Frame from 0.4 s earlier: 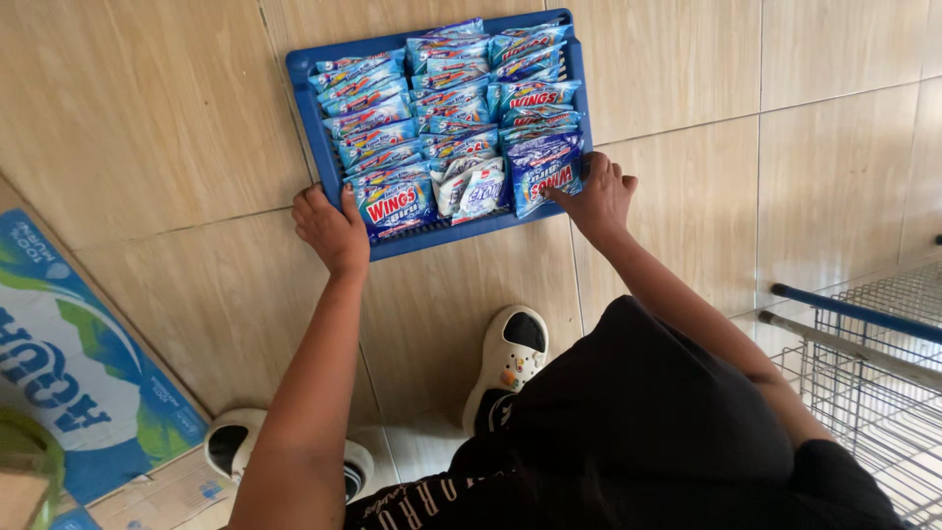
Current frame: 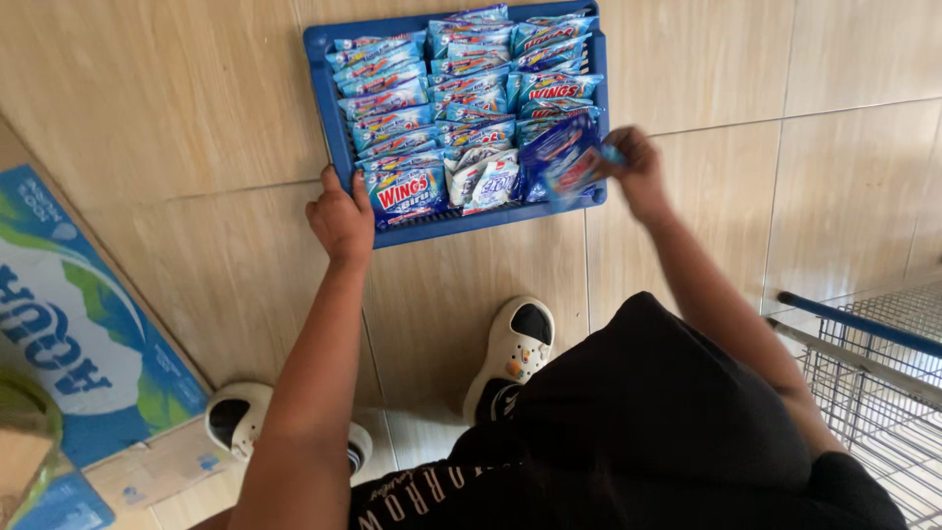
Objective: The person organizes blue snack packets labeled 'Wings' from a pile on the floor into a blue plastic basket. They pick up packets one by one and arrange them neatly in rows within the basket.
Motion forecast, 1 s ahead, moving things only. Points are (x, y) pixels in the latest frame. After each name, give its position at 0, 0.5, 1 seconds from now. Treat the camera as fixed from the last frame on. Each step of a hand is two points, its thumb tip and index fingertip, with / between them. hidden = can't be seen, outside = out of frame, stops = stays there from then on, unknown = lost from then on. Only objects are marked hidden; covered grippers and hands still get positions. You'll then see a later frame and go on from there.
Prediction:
dark blue Wings packet: (564, 159) (554, 169) (540, 183)
left hand: (358, 174)/(335, 170) (476, 196)/(462, 161) (459, 207)/(453, 168)
right hand: (593, 161)/(605, 146) (572, 154)/(556, 131) (544, 184)/(531, 153)

